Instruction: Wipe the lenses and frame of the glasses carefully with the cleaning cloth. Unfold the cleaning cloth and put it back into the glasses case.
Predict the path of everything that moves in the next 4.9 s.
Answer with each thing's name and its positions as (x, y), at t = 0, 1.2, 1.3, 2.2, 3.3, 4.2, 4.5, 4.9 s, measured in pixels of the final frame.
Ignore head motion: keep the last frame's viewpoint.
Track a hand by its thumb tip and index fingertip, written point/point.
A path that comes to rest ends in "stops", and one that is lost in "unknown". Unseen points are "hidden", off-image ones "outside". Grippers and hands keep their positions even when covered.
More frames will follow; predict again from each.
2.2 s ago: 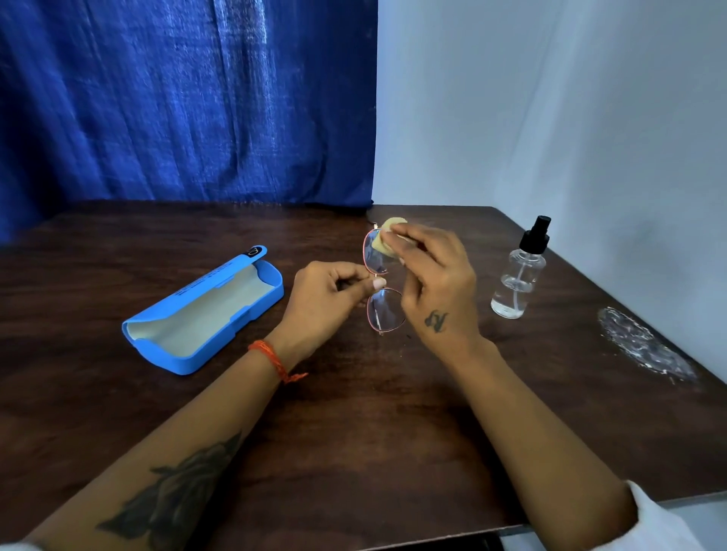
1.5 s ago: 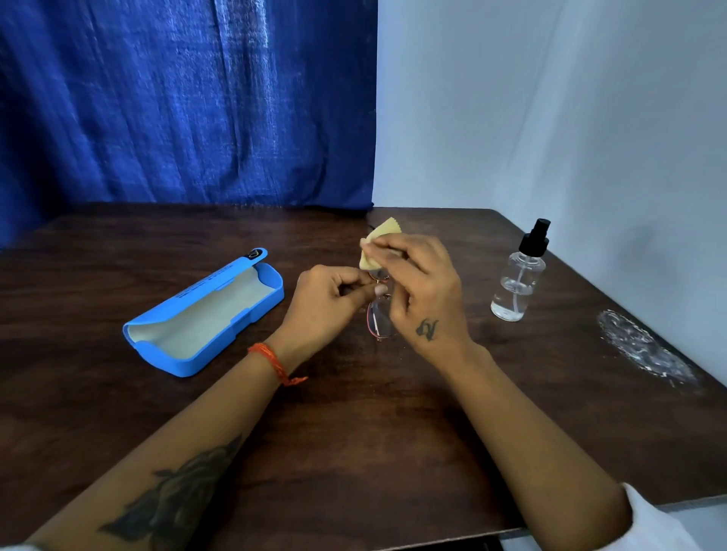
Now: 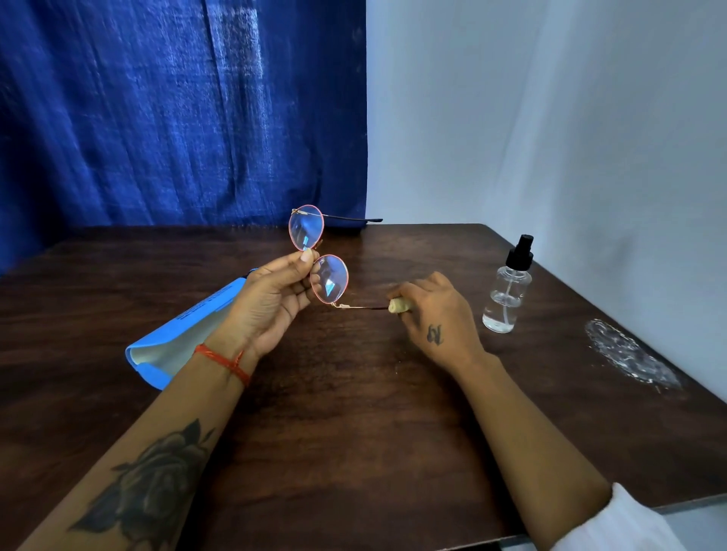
pink wire-frame glasses: (317, 256) (370, 316) (366, 314) (328, 261) (344, 265) (362, 290) (367, 293) (375, 315)
yellow cleaning cloth: (399, 306) (405, 266) (408, 268) (431, 259) (352, 403) stops
left hand: (313, 255)/(326, 258) (376, 320)/(372, 329) (370, 318)/(367, 327) (329, 265)/(337, 269) (338, 271)/(346, 266) (314, 264)/(324, 257) (321, 271)/(333, 267) (335, 310)/(343, 303)
right hand: (403, 313)/(392, 299) (407, 260)/(404, 253) (411, 263)/(410, 259) (414, 259)/(433, 248) (376, 301)/(371, 292) (409, 284)/(404, 256) (412, 289)/(401, 269) (423, 291)/(406, 281)

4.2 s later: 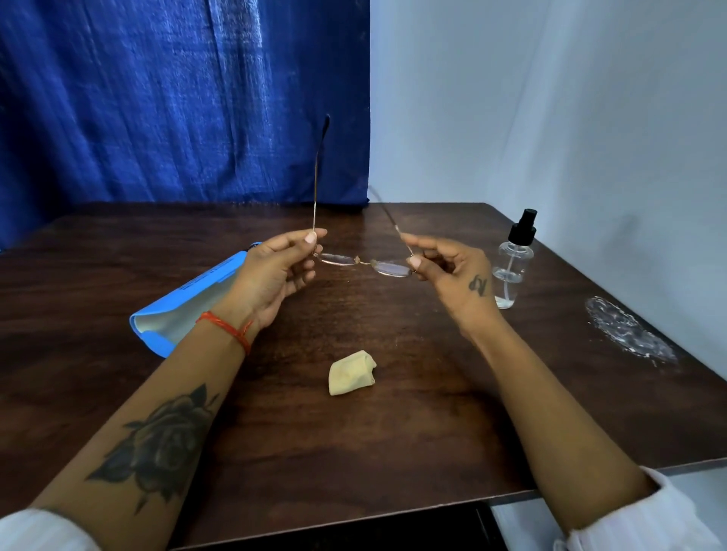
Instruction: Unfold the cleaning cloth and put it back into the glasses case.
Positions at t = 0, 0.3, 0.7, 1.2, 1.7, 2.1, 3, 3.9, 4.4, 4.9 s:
pink wire-frame glasses: (363, 262) (368, 266) (376, 288) (375, 295) (383, 290) (382, 304) (382, 311) stops
yellow cleaning cloth: (352, 373) (352, 373) (352, 373) (352, 373) (352, 373) (352, 373) (348, 381) (345, 359) (331, 357) (341, 355)
left hand: (315, 236)/(325, 230) (322, 243)/(334, 239) (336, 283)/(344, 277) (331, 283)/(340, 282) (346, 300)/(347, 305) (345, 318)/(354, 314) (354, 423)/(354, 346) (325, 352)/(344, 353) (312, 360)/(334, 346) (296, 351)/(330, 356)
right hand: (410, 257)/(406, 228) (413, 263)/(403, 242) (424, 265)/(407, 255) (400, 297)/(398, 296) (414, 296)/(418, 302) (426, 327)/(427, 325) (354, 390)/(335, 380) (352, 349)/(364, 337) (350, 346)/(342, 345) (378, 349)/(370, 312)

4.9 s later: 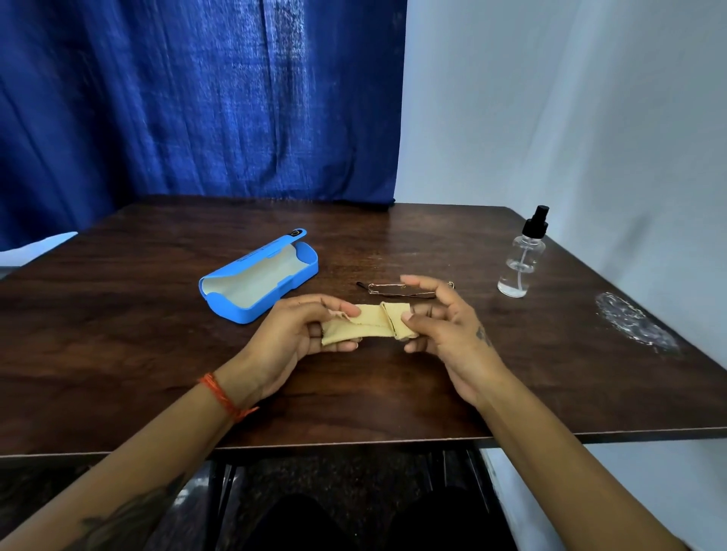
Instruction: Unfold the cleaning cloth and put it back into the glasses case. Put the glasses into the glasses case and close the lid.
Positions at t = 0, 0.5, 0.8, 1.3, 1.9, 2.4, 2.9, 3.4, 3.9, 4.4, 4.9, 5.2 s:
yellow cleaning cloth: (369, 322) (371, 332) (370, 325) (344, 317) (284, 261) (270, 271) (257, 271) (260, 267) (260, 275) stops
left hand: (334, 312)/(362, 316) (364, 329)/(359, 329) (350, 322)/(356, 307) (305, 315)/(304, 289) (232, 272)/(242, 263) (215, 276)/(221, 268) (243, 292)/(243, 288) (238, 264)/(223, 230) (225, 223)/(215, 240) (230, 222)/(210, 240) stops
right hand: (402, 316)/(396, 284) (395, 332)/(382, 303) (407, 318)/(396, 327) (389, 316)/(381, 294) (314, 248)/(318, 239) (299, 261)/(304, 255) (271, 276)/(274, 267) (249, 305)/(245, 270) (239, 327)/(239, 286) (387, 282)/(384, 268) (405, 284)/(403, 282) (415, 307)/(422, 300)

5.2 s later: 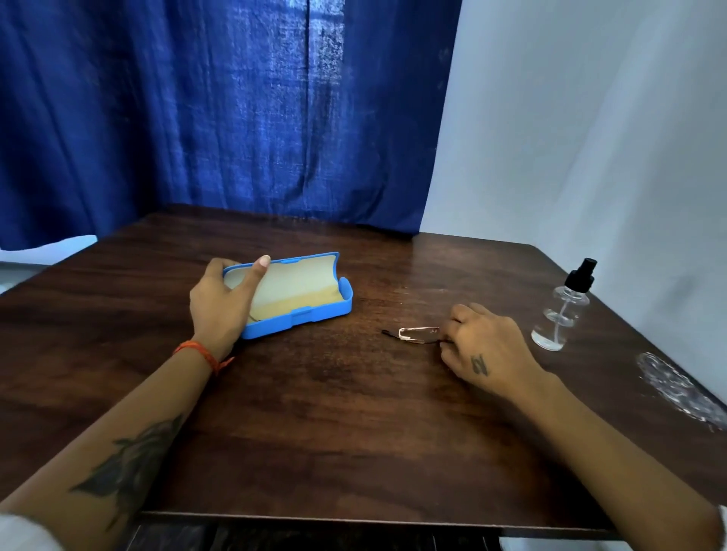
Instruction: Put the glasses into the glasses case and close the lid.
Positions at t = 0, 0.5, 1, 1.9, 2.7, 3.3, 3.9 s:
pink wire-frame glasses: (437, 335) (325, 284) (296, 302) (302, 308) hidden hidden hidden
blue glasses case: (291, 298) (286, 297) (284, 297) (298, 307) (305, 316) (391, 314) (443, 308)
left hand: (264, 251)/(243, 265) (263, 252)/(249, 268) (264, 252)/(253, 269) (266, 280)/(276, 282) (290, 321)/(296, 291) (358, 312)/(339, 277) (418, 314)/(400, 278)
right hand: (446, 353)/(454, 347) (350, 306)/(348, 303) (320, 311)/(313, 307) (345, 262)/(345, 244) (344, 302)/(345, 274) (424, 311)/(430, 283) (473, 323)/(482, 296)

